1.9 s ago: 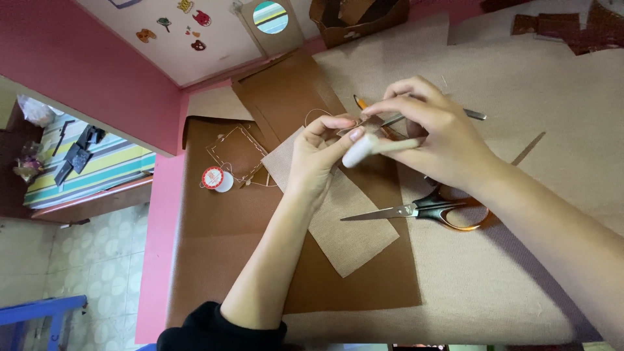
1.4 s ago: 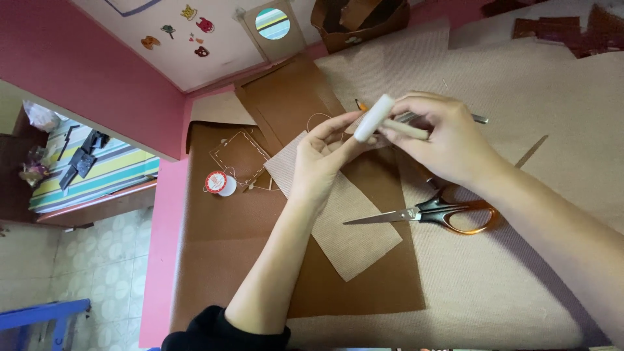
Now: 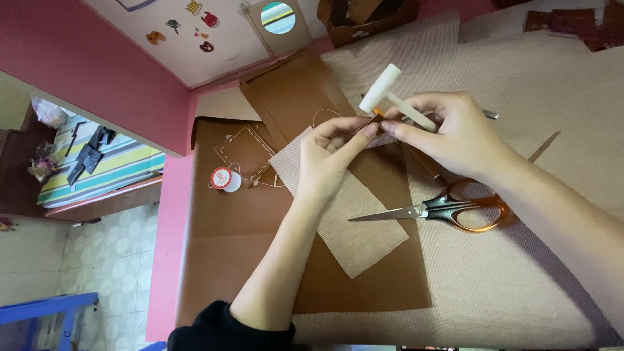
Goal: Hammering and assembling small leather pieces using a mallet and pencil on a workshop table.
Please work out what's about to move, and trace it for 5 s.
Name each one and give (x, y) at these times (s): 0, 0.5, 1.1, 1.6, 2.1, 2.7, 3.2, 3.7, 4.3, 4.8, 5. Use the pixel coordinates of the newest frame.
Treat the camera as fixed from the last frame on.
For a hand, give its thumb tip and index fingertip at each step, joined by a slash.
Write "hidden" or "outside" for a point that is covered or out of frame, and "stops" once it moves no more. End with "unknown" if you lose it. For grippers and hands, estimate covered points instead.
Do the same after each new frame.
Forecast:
small white mallet: (395, 99) (399, 89) (398, 89) (396, 91) (391, 99) (375, 117) (375, 121) (384, 116) (408, 90) (412, 89) (407, 94)
left hand: (380, 126)/(370, 119) (380, 131)/(369, 119) (380, 132)/(369, 116) (375, 123)/(372, 115) (368, 122)/(368, 118) (364, 122)/(354, 97) (370, 127)/(353, 97) (376, 130)/(353, 108) (366, 124)/(363, 107) (366, 129)/(361, 95) (371, 131)/(359, 92)
right hand: (389, 129)/(385, 117) (387, 127)/(387, 115) (391, 132)/(392, 118) (388, 125)/(390, 116) (383, 122)/(381, 116) (385, 134)/(372, 108) (386, 140)/(374, 121) (387, 137)/(375, 119) (399, 114)/(401, 100) (399, 107)/(395, 102) (397, 110)/(390, 100)

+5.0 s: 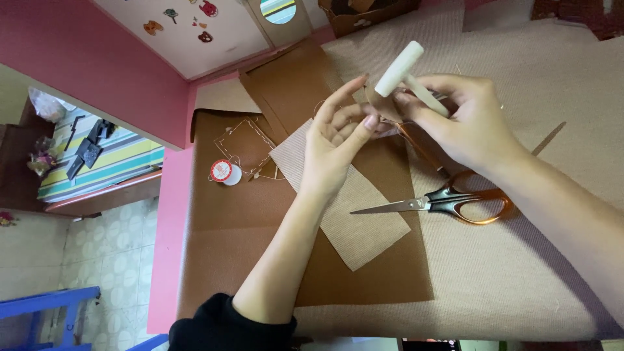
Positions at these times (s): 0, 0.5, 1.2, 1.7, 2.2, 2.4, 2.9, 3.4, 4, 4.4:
small white mallet: (411, 83) (405, 89) (412, 76) (407, 80) (421, 65) (416, 71) (411, 74) (416, 65) stops
left hand: (375, 121)/(362, 81) (377, 124)/(365, 98) (376, 122)/(364, 106) (373, 120)/(346, 105) (364, 111)/(352, 109) (369, 112)/(358, 108) (375, 115)/(371, 112) (381, 121)/(368, 93) (384, 123)/(373, 96) (381, 124)/(370, 99)
right hand: (401, 100)/(394, 90) (396, 107)/(391, 98) (392, 113)/(388, 102) (391, 112)/(388, 109) (402, 96)/(399, 99) (392, 108)/(391, 101) (389, 117)/(392, 103) (391, 115)/(395, 102) (392, 119)/(399, 105) (393, 124)/(396, 107)

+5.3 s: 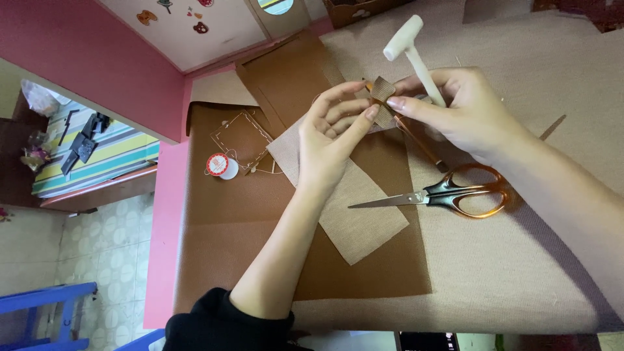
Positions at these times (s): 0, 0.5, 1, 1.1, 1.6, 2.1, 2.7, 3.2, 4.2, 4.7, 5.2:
small white mallet: (412, 56) (411, 57) (407, 60) (407, 60) (404, 64) (403, 64) (411, 52) (419, 44) (411, 55) (418, 48) (403, 66)
left hand: (375, 114)/(361, 88) (376, 117)/(362, 89) (373, 113)/(368, 92) (370, 112)/(370, 94) (373, 114)/(370, 102) (371, 111)/(369, 98) (350, 104)/(362, 86) (361, 103)/(357, 80) (373, 113)/(369, 90) (376, 115)/(367, 99) (374, 115)/(367, 102)
right hand: (393, 104)/(390, 96) (391, 106)/(390, 100) (393, 104)/(391, 96) (394, 104)/(393, 96) (390, 108)/(389, 104) (390, 103)/(387, 103) (394, 94)/(395, 99) (401, 86)/(403, 89) (393, 97)/(393, 96) (393, 97)/(397, 87) (388, 110)/(386, 91)

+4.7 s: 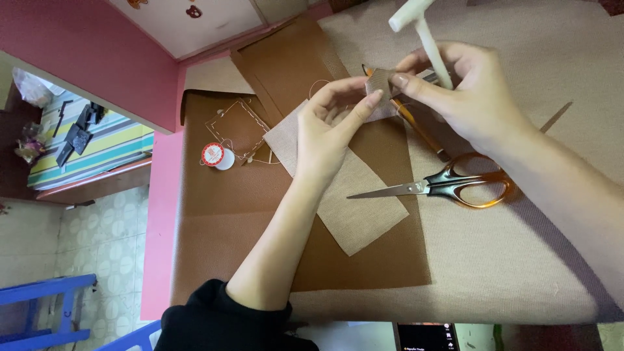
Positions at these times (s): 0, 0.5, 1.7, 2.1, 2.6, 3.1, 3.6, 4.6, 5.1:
small white mallet: (422, 28) (406, 48) (403, 48) (405, 48) (400, 63) (399, 73) (390, 66) (421, 32) (401, 54)
small square leather piece: (380, 86) (379, 87) (379, 85) (382, 86) (382, 94) (381, 99) (375, 91) (383, 87) (384, 90)
left hand: (377, 100)/(368, 84) (375, 101)/(368, 86) (376, 101)/(369, 81) (374, 100)/(368, 79) (365, 91)/(373, 89) (375, 102)/(362, 74) (372, 98)/(360, 74) (371, 99)/(368, 81) (377, 105)/(373, 87)
right hand: (395, 82)/(399, 71) (390, 95)/(388, 75) (389, 100)/(387, 78) (389, 96)/(392, 78) (397, 97)/(388, 85) (394, 99)/(389, 96) (386, 96)/(388, 91) (395, 79)/(406, 62) (390, 90)/(387, 89)

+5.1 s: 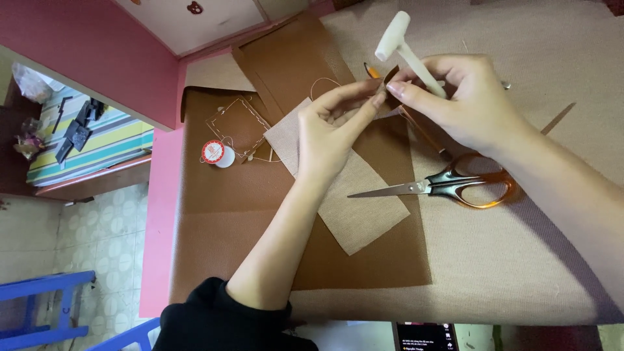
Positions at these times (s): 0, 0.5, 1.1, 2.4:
small white mallet: (405, 52) (403, 53) (395, 63) (392, 66)
right hand: (394, 88)/(391, 87) (396, 90)/(393, 91) (393, 99)/(388, 94) (389, 90)/(391, 100)

